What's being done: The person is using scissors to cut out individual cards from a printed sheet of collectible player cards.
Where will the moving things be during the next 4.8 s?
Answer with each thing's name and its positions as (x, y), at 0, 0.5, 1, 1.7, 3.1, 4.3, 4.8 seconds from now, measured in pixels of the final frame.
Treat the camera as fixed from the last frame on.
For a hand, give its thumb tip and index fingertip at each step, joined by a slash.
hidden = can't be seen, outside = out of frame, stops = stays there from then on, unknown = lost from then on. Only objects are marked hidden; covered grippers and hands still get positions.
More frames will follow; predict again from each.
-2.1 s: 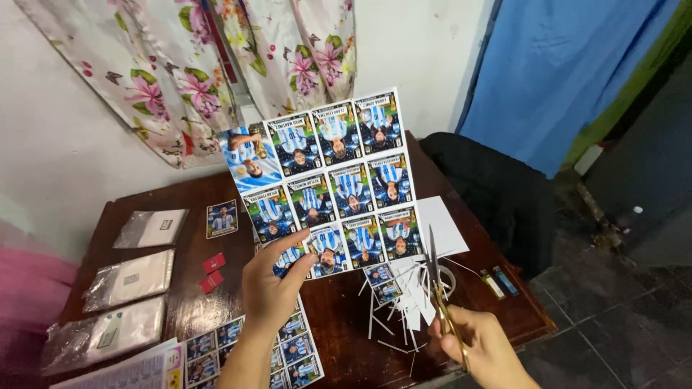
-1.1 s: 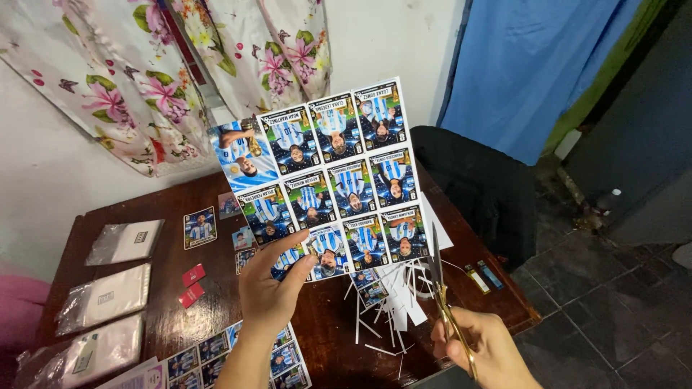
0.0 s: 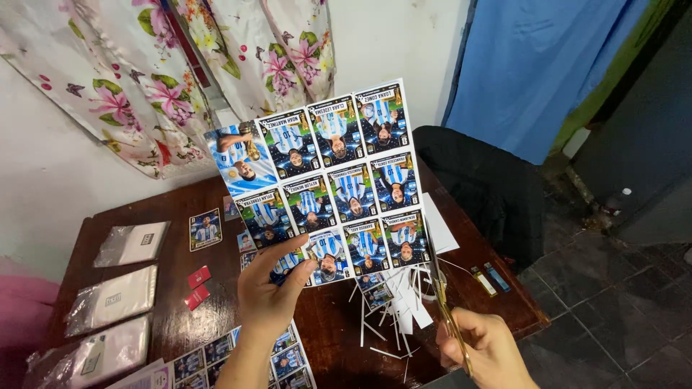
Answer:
printed sheet of player cards: (324, 187) (321, 191) (342, 213) (347, 221) (344, 249) (355, 263) (355, 265)
gold-handled scissors: (441, 295) (440, 295) (447, 303) (450, 303) (442, 290) (449, 280) (449, 282)
left hand: (311, 265)/(301, 240) (308, 266)/(300, 243) (318, 280)/(309, 253) (322, 290)/(315, 263) (321, 310)/(313, 287) (328, 324)/(324, 300) (329, 326)/(325, 301)
right hand: (444, 341)/(446, 347) (434, 340)/(447, 348) (454, 340)/(446, 343) (446, 333)/(449, 340) (435, 317)/(427, 317) (436, 305)/(427, 300) (431, 303)/(429, 304)

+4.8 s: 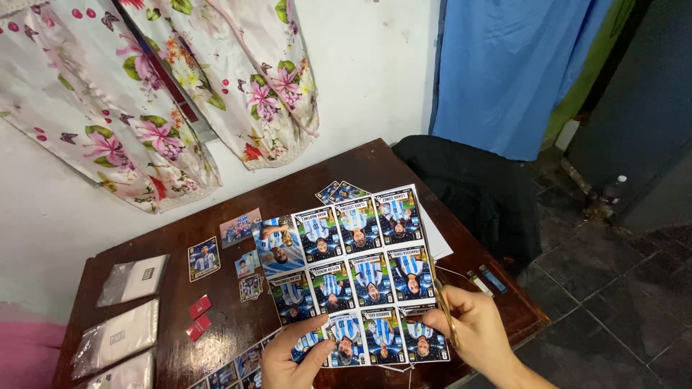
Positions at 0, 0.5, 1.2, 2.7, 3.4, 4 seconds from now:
printed sheet of player cards: (349, 281) (352, 282) (356, 262) (323, 315) (244, 258) (262, 262)
gold-handled scissors: (439, 291) (439, 288) (428, 260) (298, 250) (390, 342) (383, 343)
left hand: (329, 344)/(323, 319) (331, 344)/(325, 319) (338, 316)/(332, 294) (294, 356)/(294, 338) (237, 320)/(215, 299) (251, 325)/(230, 301)
right hand: (423, 314)/(423, 314) (424, 310)/(423, 313) (414, 276)/(423, 288) (344, 274)/(341, 266) outside/(409, 377) (404, 386)/(405, 387)

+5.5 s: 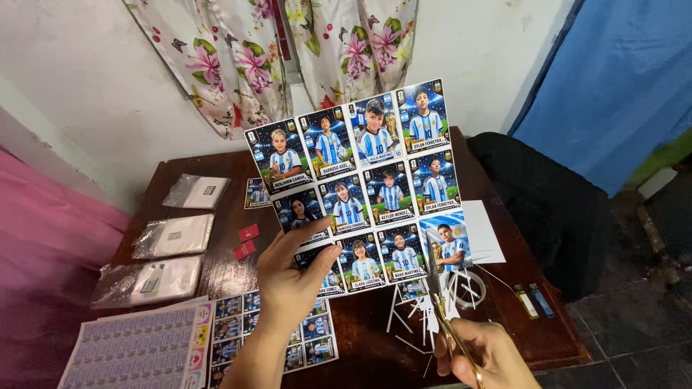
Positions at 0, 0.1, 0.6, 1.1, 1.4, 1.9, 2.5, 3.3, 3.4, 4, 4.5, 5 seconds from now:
printed sheet of player cards: (365, 197) (366, 197) (367, 196) (369, 196) (367, 196) (363, 195) (362, 199) (368, 214) (370, 218) (377, 233) (385, 239) (381, 237)
left hand: (338, 249)/(326, 221) (338, 249)/(326, 221) (340, 250)/(327, 221) (341, 251)/(329, 221) (338, 249)/(326, 221) (336, 249)/(324, 221) (335, 251)/(323, 223) (338, 265)/(326, 237) (337, 267)/(327, 239) (341, 281)/(333, 248) (350, 288)/(340, 258) (348, 287)/(337, 258)
right hand: (459, 355)/(445, 358) (460, 356)/(446, 358) (463, 359)/(446, 355) (463, 357)/(447, 356) (454, 362)/(450, 362) (441, 361)/(457, 367) (438, 359)/(455, 364) (474, 364)/(460, 375) (478, 360)/(464, 377) (479, 359)/(455, 367) (453, 361)/(447, 357) (440, 358)/(453, 360)

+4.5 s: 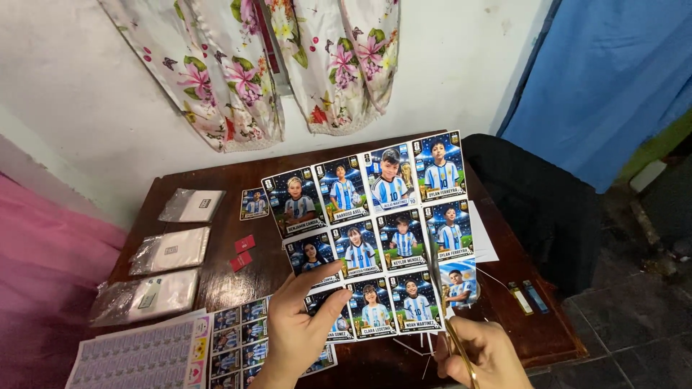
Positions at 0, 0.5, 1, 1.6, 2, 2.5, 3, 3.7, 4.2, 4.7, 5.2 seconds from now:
printed sheet of player cards: (378, 243) (375, 242) (375, 243) (369, 262) (345, 267) (333, 274) (335, 263) (340, 269) (318, 282) (287, 198) (331, 203)
gold-handled scissors: (444, 312) (443, 315) (444, 318) (429, 303) (407, 306) (389, 291) (387, 282) (385, 277) (374, 290) (392, 310) (407, 312)
left hand: (347, 294)/(335, 265) (344, 293)/(332, 264) (345, 293)/(332, 265) (341, 313)/(330, 284) (320, 320)/(307, 293) (310, 322)/(299, 295) (314, 307)/(306, 283) (322, 308)/(316, 285) (315, 308)/(309, 288) (297, 249)/(276, 217) (337, 260)/(315, 224)
right hand: (452, 362)/(447, 358) (439, 359)/(453, 360) (431, 355)/(451, 358) (425, 340)/(435, 343) (398, 338)/(410, 343) (384, 317)/(392, 324) (377, 308)/(379, 307) (376, 293)/(376, 300) (364, 291)/(375, 306) (406, 350)/(415, 355) (422, 358)/(424, 361)

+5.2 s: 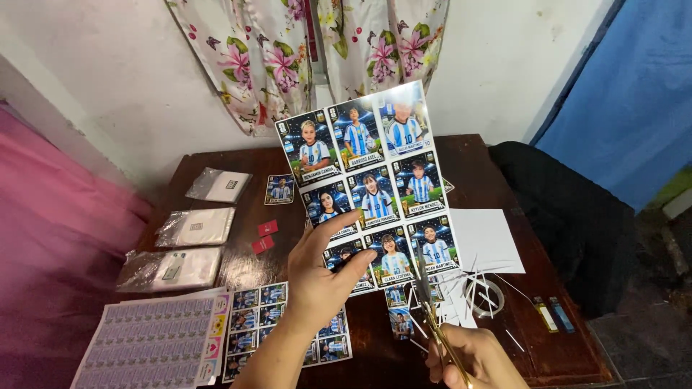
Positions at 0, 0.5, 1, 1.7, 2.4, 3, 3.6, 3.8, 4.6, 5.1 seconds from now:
printed sheet of player cards: (371, 194) (378, 202) (378, 203) (372, 201) (383, 222) (386, 242) (387, 244) (385, 245) (377, 260) (382, 285)
gold-handled scissors: (431, 316) (434, 319) (433, 321) (432, 321) (432, 316) (428, 317) (427, 323) (427, 323) (416, 319) (416, 311)
left hand: (370, 253)/(353, 213) (377, 263)/(358, 223) (376, 264)/(359, 224) (373, 264)/(355, 224) (375, 280)/(362, 239) (382, 302)/(370, 258) (383, 301)/(369, 262) (381, 302)/(367, 262) (349, 283)/(337, 244) (357, 308)/(345, 270)
right hand: (446, 364)/(444, 367) (449, 371)/(444, 371) (446, 374)/(449, 377) (432, 376)/(449, 379) (458, 366)/(447, 379) (446, 360)/(434, 372) (421, 364)/(438, 371) (416, 362)/(436, 367) (430, 363)/(427, 372) (411, 343)/(399, 337)

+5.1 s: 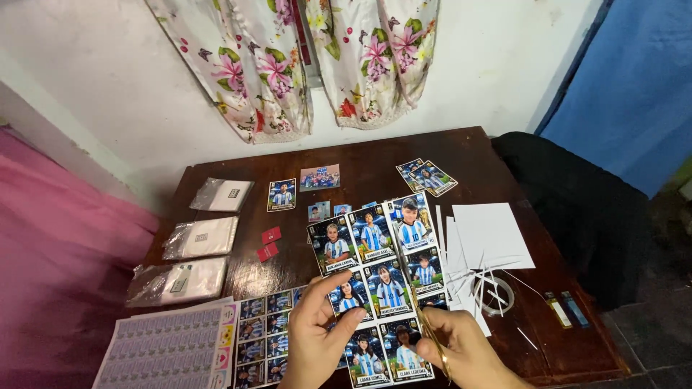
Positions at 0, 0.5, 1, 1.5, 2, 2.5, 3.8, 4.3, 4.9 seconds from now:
printed sheet of player cards: (385, 287) (385, 287) (381, 287) (372, 296) (369, 309) (338, 250) (441, 196) stops
gold-handled scissors: (421, 311) (420, 312) (419, 315) (407, 310) (394, 320) (427, 313) (468, 311) stops
left hand: (361, 312)/(346, 274) (362, 313)/(348, 273) (362, 313)/(347, 275) (359, 319)/(348, 283) (361, 321)/(352, 297) (335, 268)/(327, 249) (435, 248)/(421, 196) (433, 252)/(419, 200) (432, 255)/(417, 202)
right hand: (417, 344)/(406, 338) (413, 344)/(410, 341) (409, 346)/(420, 349) (396, 327)/(396, 334) (380, 321)/(386, 337) (423, 330)/(430, 341) (491, 370)/(482, 369) (492, 373)/(482, 371) (495, 375)/(480, 373)

